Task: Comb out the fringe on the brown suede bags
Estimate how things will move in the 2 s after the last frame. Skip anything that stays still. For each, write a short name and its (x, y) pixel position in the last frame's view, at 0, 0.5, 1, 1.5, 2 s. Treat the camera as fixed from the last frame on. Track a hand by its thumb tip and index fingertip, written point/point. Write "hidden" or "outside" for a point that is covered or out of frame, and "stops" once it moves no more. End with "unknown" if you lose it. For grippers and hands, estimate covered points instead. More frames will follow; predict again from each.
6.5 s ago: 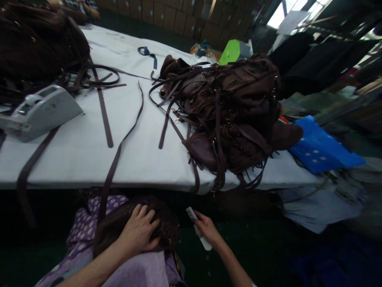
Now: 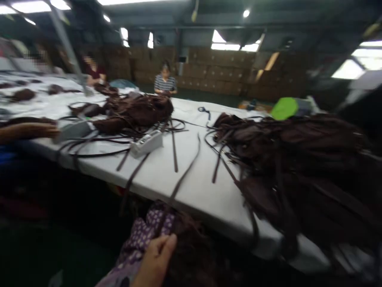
brown suede fringed bag: hidden (178, 259) (175, 250) (154, 240) (92, 205)
small white comb brush: hidden (199, 243) (241, 281) (189, 200) (129, 163)

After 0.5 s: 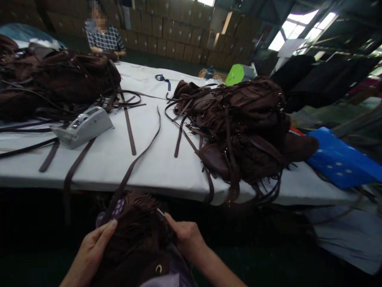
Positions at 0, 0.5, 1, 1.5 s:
brown suede fringed bag: (136, 243) (130, 237) (74, 259) outside
small white comb brush: (162, 214) (200, 226) (129, 188) hidden
left hand: (118, 222)/(122, 228) (109, 217)/(114, 225) (120, 207)/(116, 206) outside
right hand: (176, 232)/(169, 212) (200, 223)/(198, 227) (125, 213)/(125, 204) unknown

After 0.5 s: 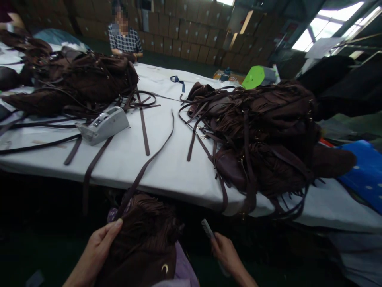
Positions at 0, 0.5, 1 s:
brown suede fringed bag: (143, 243) (96, 266) outside
small white comb brush: (211, 238) (148, 196) outside
left hand: (124, 220)/(127, 228) (141, 216)/(135, 214) outside
right hand: (211, 235)/(209, 238) (144, 222)/(144, 212) unknown

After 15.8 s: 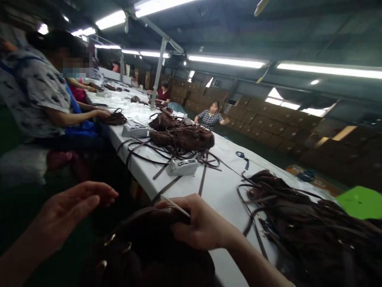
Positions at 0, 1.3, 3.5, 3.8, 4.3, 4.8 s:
brown suede fringed bag: (154, 254) (85, 236) (53, 250) (69, 246) (87, 249) (88, 246)
small white comb brush: (177, 208) (151, 243) hidden (123, 222) stops
left hand: (96, 195)/(107, 191) (86, 201)/(90, 207) (37, 220)/(40, 229) (60, 223)/(63, 233) (60, 233)/(56, 245) (80, 229)/(78, 240)
right hand: (179, 231)/(156, 219) (150, 224)/(151, 229) unknown

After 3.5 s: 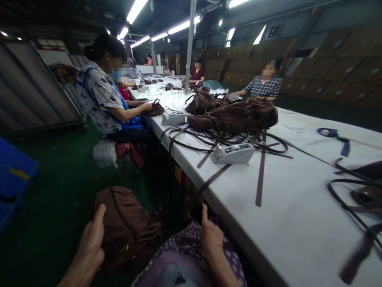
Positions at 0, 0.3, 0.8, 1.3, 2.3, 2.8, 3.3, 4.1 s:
brown suede fringed bag: (125, 230) (135, 230) (149, 236) (149, 234) (142, 230) (153, 232) (134, 220) (114, 225)
small white comb brush: hidden (177, 218) (177, 220) (177, 222) hidden (183, 212) (188, 235) (227, 171)
left hand: (111, 204)/(116, 209) (126, 210)/(130, 216) (127, 219)/(127, 225) (141, 218)/(141, 225) (137, 216)/(138, 222) (142, 220)/(143, 226) (117, 198)/(116, 202) (132, 167)/(144, 182)

